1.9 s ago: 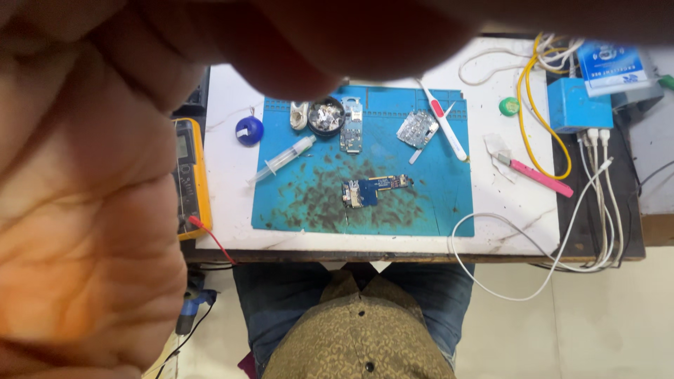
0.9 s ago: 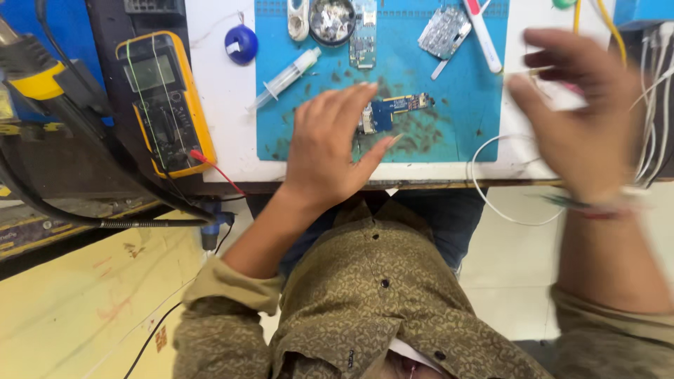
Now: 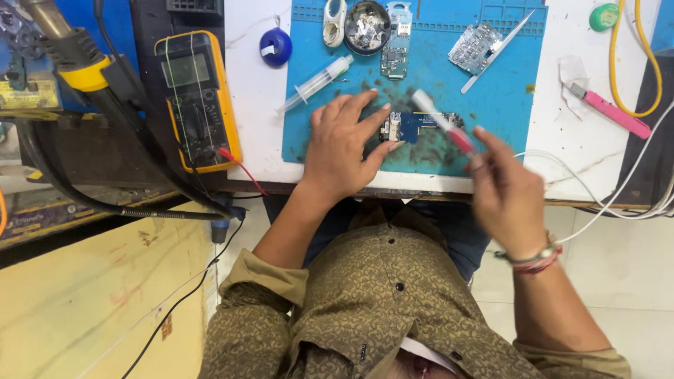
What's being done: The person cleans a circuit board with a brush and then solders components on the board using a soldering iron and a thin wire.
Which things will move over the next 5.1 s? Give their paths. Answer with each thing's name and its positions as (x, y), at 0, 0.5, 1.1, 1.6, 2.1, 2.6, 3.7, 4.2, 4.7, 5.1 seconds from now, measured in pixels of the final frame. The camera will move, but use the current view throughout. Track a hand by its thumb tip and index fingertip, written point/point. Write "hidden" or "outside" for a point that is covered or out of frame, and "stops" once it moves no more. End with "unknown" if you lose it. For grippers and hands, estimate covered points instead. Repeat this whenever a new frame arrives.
white and pink toothbrush: (451, 130) (433, 135) (424, 123) (504, 58) stops
pink utility knife: (613, 112) (613, 112) (613, 112) (613, 112) (548, 124) (498, 134) (479, 107) stops
left hand: (394, 146)/(385, 108) (393, 143)/(386, 110) (391, 145)/(385, 111) (397, 131)/(376, 102) (395, 130)/(388, 98) (386, 123)/(395, 98) (382, 123)/(400, 99) stops
right hand: (475, 158)/(474, 137) (455, 156)/(448, 141) (442, 141)/(438, 130) (535, 124)/(544, 99) (664, 85)/(660, 65) (456, 117)/(453, 107) (427, 105)/(428, 96) stops

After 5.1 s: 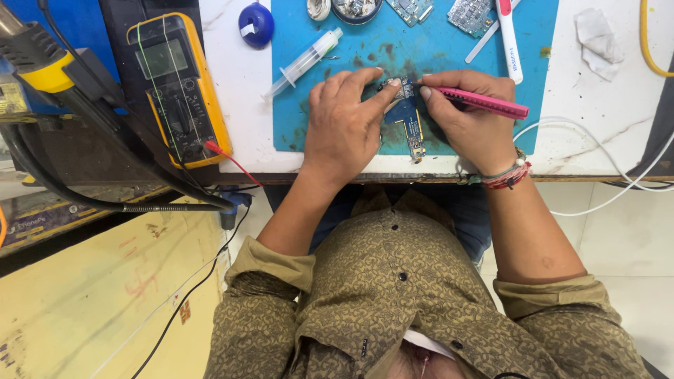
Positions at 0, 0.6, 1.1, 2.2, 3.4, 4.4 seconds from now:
left hand: (379, 111)/(398, 83) (380, 109)/(397, 83) (380, 109)/(397, 83) (410, 129)/(385, 71) (412, 131)/(400, 73) (412, 130)/(401, 70)

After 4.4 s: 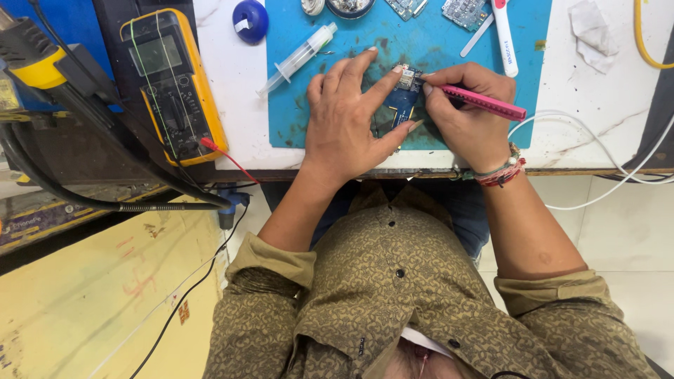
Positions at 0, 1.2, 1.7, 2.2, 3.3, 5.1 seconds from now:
blue circuit board: (401, 103) (396, 109) (396, 109) (396, 109) (393, 87) (394, 86)
pink utility knife: (476, 100) (620, 29) stops
black soldering iron: hidden hidden hidden (492, 125) (478, 146) (476, 148)
right hand: (431, 83)/(431, 77) (483, 144)/(490, 137) (502, 145)/(510, 143) (471, 120)/(483, 113) (451, 124)/(460, 119) (448, 127)/(457, 122)

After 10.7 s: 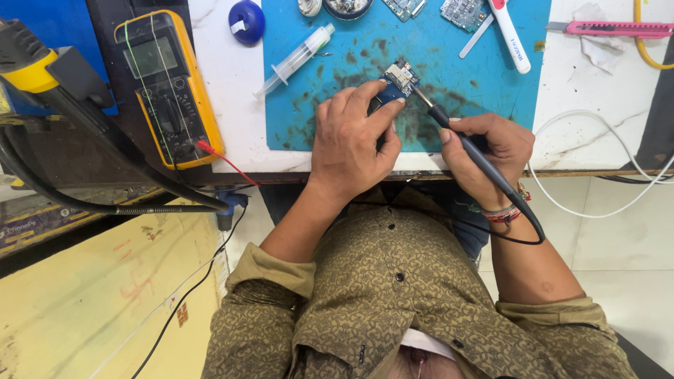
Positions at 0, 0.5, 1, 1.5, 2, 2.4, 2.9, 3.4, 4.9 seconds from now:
blue circuit board: (393, 89) (391, 96) (397, 77) (384, 77) (382, 79) (383, 78) (383, 78) (383, 78) (386, 91)
black soldering iron: (475, 153) (493, 150) (482, 158) (477, 160) (475, 161) (476, 161) (475, 160) (476, 160) (455, 169)
left hand: (390, 131)/(399, 101) (392, 124)/(386, 77) (379, 109)/(401, 66) (385, 135)/(393, 101) (384, 136)/(391, 101) (383, 136)/(390, 102) (383, 136)/(390, 102) (384, 136)/(391, 102) (389, 115)/(383, 93)
right hand: (447, 128)/(455, 123) (474, 125)/(483, 119) (456, 134)/(469, 128) (442, 133)/(451, 127) (441, 134)/(449, 128) (440, 134)/(448, 128) (440, 133)/(447, 127) (441, 133)/(448, 128) (430, 144)/(444, 142)

